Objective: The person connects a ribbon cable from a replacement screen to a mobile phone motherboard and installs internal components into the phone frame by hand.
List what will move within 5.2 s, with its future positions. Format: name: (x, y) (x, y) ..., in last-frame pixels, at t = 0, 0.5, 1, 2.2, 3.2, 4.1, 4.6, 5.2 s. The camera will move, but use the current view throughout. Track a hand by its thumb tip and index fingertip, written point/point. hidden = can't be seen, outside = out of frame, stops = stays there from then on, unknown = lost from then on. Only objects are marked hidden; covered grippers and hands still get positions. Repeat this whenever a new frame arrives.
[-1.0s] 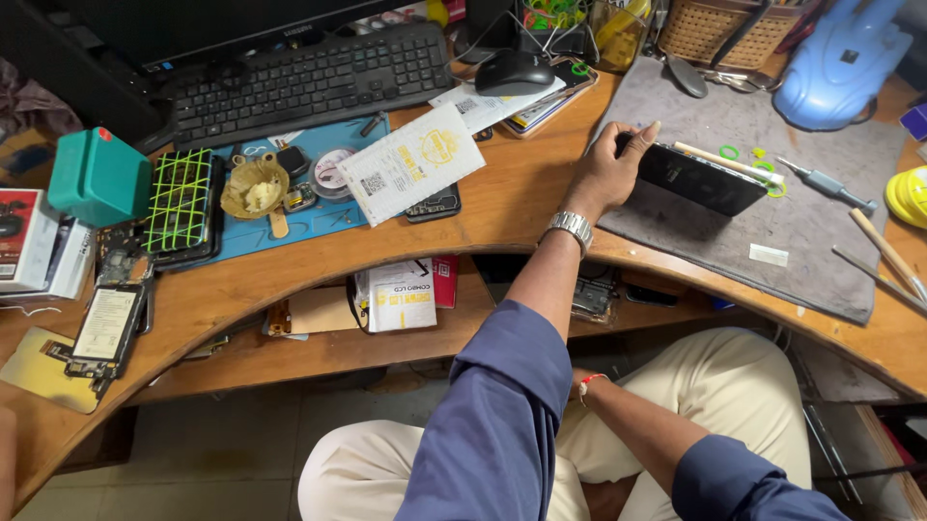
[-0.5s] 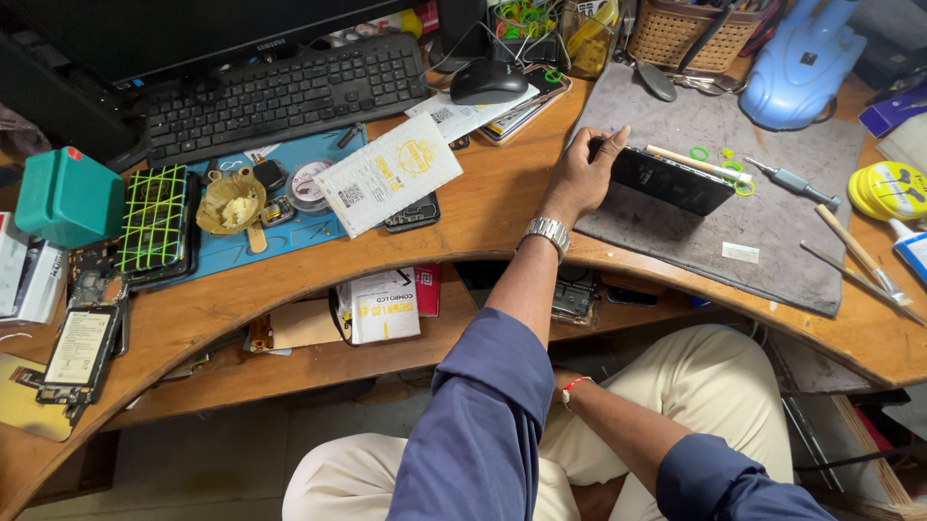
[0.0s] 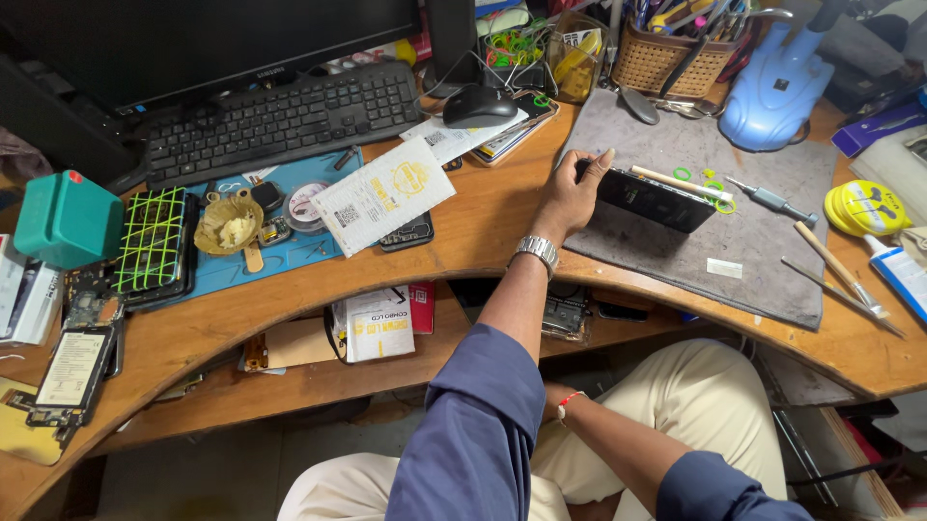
right hand: (490, 408)/(487, 395) (486, 407)/(485, 396) (478, 405)/(475, 392) (367, 386)/(343, 371) (356, 337)/(345, 324) (355, 408)/(342, 394) (422, 373)/(413, 358) (708, 240)/(716, 225)

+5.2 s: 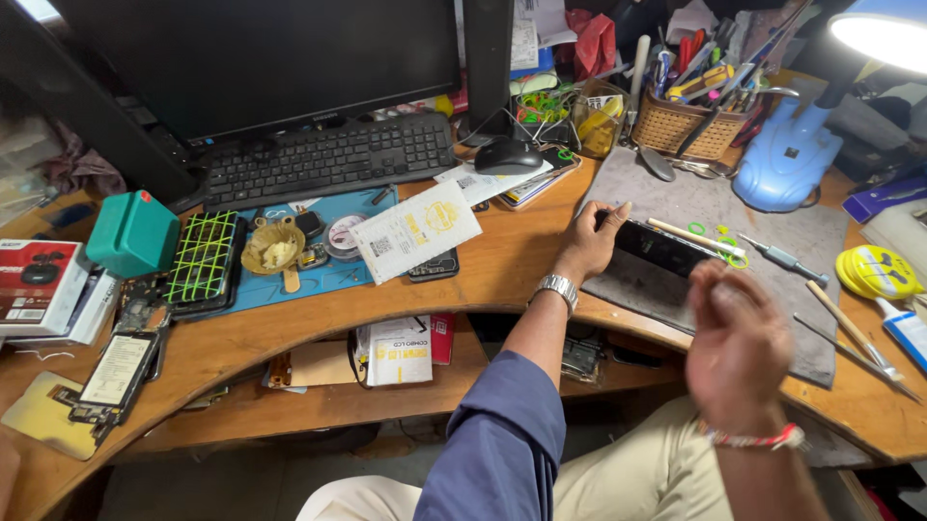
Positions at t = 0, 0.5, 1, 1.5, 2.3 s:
right hand: (723, 288)/(730, 274) (738, 207)/(760, 187) (731, 262)/(746, 251) (617, 338)/(624, 318) (481, 440)/(469, 425)

